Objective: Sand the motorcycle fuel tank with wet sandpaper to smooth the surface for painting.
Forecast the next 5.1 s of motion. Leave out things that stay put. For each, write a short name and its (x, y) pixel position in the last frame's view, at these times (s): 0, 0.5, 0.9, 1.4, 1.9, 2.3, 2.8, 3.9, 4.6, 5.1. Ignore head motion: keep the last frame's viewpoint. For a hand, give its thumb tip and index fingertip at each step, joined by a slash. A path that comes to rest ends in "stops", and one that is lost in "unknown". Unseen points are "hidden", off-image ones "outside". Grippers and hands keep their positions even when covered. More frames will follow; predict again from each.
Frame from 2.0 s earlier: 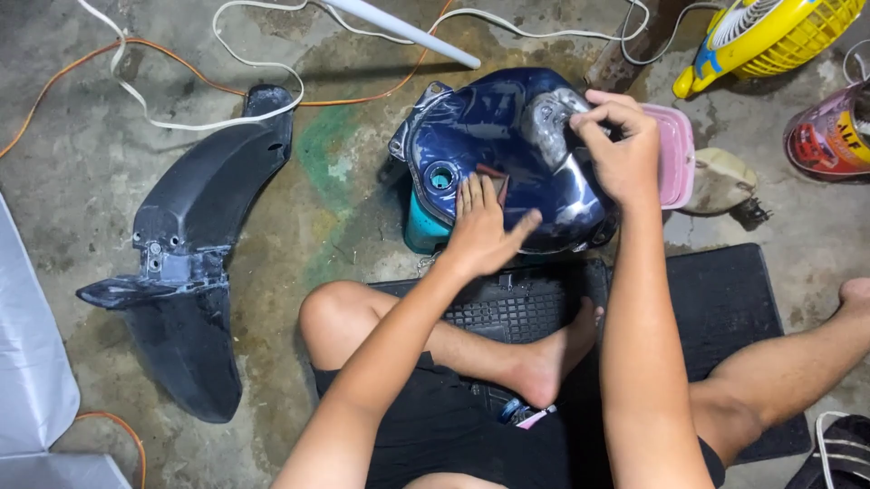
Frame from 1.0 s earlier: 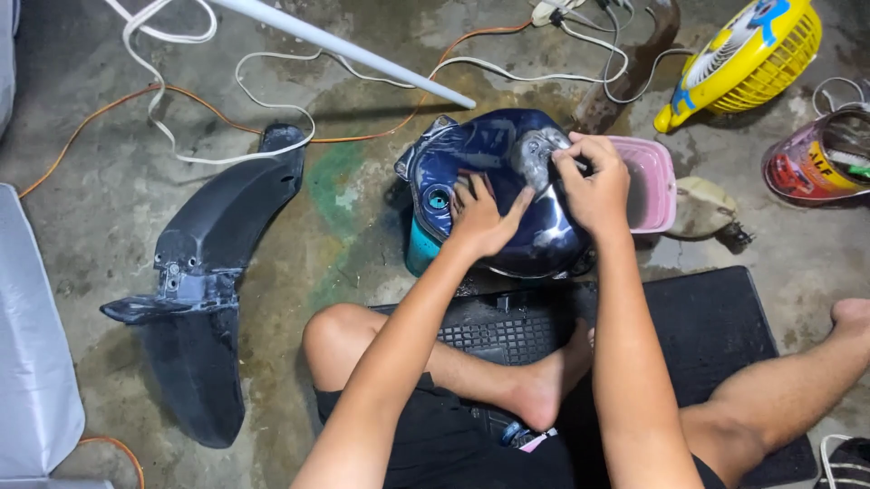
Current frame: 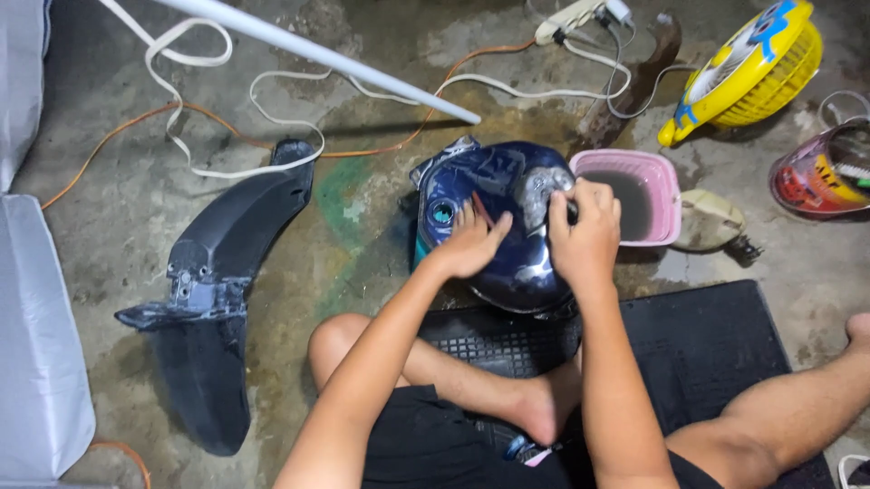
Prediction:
left hand: (513, 212)/(477, 210) (516, 226)/(480, 220) (521, 204)/(471, 204) (506, 194)/(466, 197) (522, 209)/(477, 212) (521, 196)/(470, 194) (537, 216)/(486, 217) (529, 203)/(483, 205) (529, 224)/(482, 218) (528, 218)/(478, 209)
right hand: (557, 197)/(567, 204) (555, 195)/(564, 206) (558, 192)/(566, 204) (556, 192)/(566, 204) (555, 192)/(563, 203) (562, 188)/(571, 200) stops

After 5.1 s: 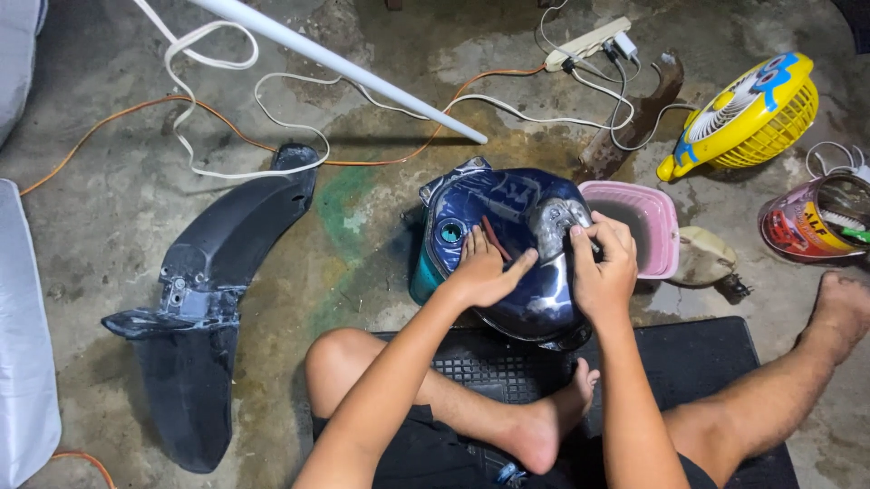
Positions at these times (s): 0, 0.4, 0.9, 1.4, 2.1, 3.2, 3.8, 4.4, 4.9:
reddish-brown sandpaper: (492, 239) (489, 223) (497, 238) (492, 221) (492, 209) (506, 274) (527, 284) (539, 286) (554, 298)
left hand: (537, 254)/(484, 237) (533, 234)/(481, 221) (542, 247)/(488, 240) (528, 227)/(483, 221) (540, 226)/(485, 208) (542, 316)/(507, 268) (577, 350)/(528, 274) (592, 366)/(538, 280) (613, 390)/(548, 289)

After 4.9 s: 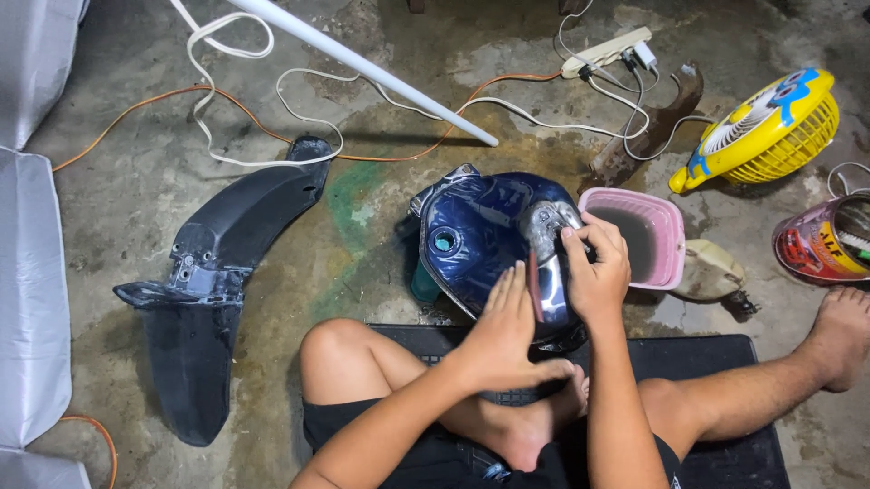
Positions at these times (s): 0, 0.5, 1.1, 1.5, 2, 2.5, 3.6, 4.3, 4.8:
reddish-brown sandpaper: (534, 285) (509, 275) (507, 264) (502, 264) (514, 267) (546, 284) (531, 279) stops
left hand: (583, 376)/(532, 278) (556, 349)/(507, 274) (552, 320)/(508, 263) (544, 314)/(501, 265) (558, 328)/(513, 268) (592, 363)/(545, 274) (580, 353)/(531, 279) (586, 354)/(538, 273) (586, 351)/(535, 270)

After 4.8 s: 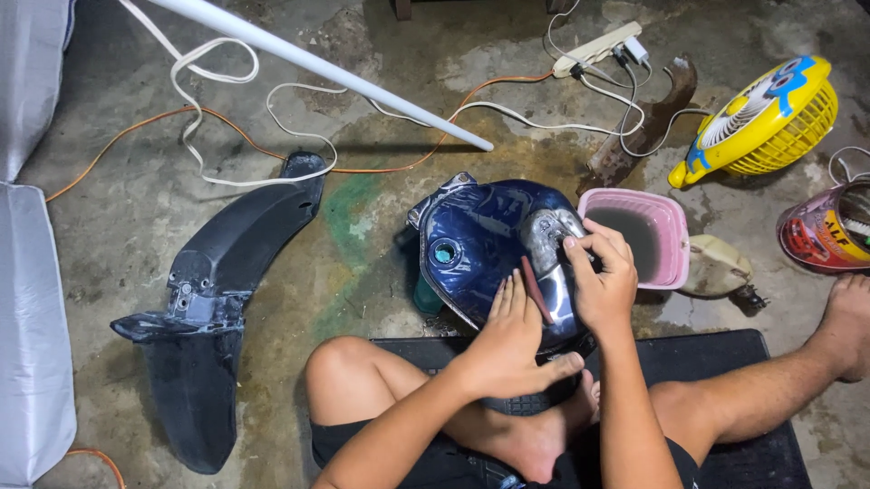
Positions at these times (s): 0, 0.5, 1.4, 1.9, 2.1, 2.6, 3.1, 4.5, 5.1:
reddish-brown sandpaper: (533, 288) (529, 285) (512, 276) (533, 289) (510, 272) (529, 286) (507, 269) (519, 276) (528, 283)
left hand: (590, 366)/(535, 282) (574, 364)/(527, 273) (556, 326)/(515, 272) (570, 363)/(530, 277) (551, 319)/(507, 276) (571, 350)/(530, 284) (548, 312)/(505, 274) (568, 334)/(519, 273) (575, 351)/(525, 285)

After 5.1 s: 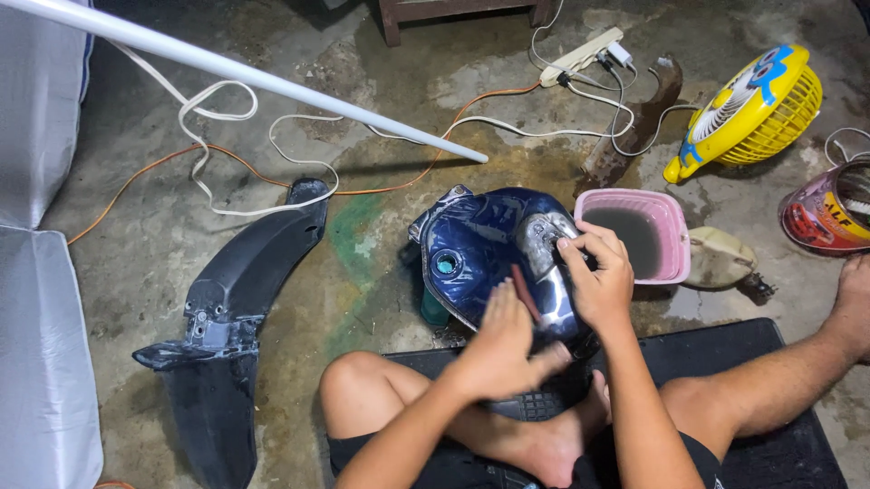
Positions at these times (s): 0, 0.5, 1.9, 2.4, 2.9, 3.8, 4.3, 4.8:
left hand: (574, 355)/(522, 294) (590, 376)/(536, 296) (569, 346)/(518, 286) (590, 371)/(535, 292) (580, 348)/(529, 281) (561, 352)/(515, 289) (585, 363)/(536, 288) (551, 331)/(509, 277)
right hand: (563, 240)/(565, 251) (563, 240)/(566, 251) (562, 242)/(567, 254) (564, 242)/(567, 253) (566, 242)/(570, 252) (568, 241)/(571, 253) (568, 239)/(571, 252) (587, 236)/(577, 243)

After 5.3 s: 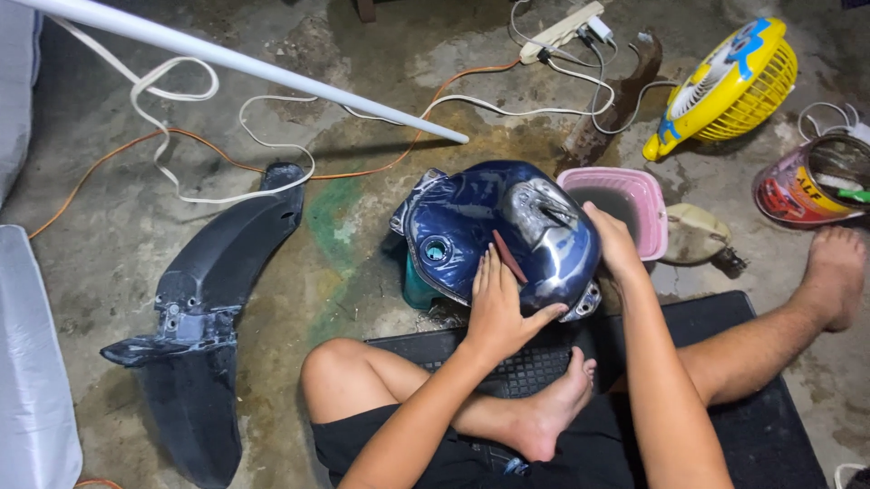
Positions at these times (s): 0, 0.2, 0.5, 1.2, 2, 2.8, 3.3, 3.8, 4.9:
reddish-brown sandpaper: (506, 257) (493, 251) (494, 251) (498, 241) (513, 245) (534, 256) (529, 258) (517, 252) (532, 228)
dark blue motorcycle fuel tank: (500, 239) (502, 234) (503, 229) (497, 223) (497, 231) (499, 228) (499, 228) (497, 231) (500, 216)
left hand: (565, 312)/(504, 254) (550, 314)/(492, 249) (542, 302)/(491, 252) (546, 294)/(496, 241) (571, 311)/(513, 242) (593, 320)/(532, 255) (584, 321)/(539, 245) (570, 307)/(518, 246) (584, 298)/(531, 228)
right hand: (576, 202)/(567, 207) (608, 198)/(598, 211) (591, 197)/(596, 211) (603, 140)/(601, 158) (552, 216)/(542, 218) (592, 185)/(589, 220) (559, 198)/(579, 173) (555, 198)/(575, 175) (554, 179)/(575, 165)

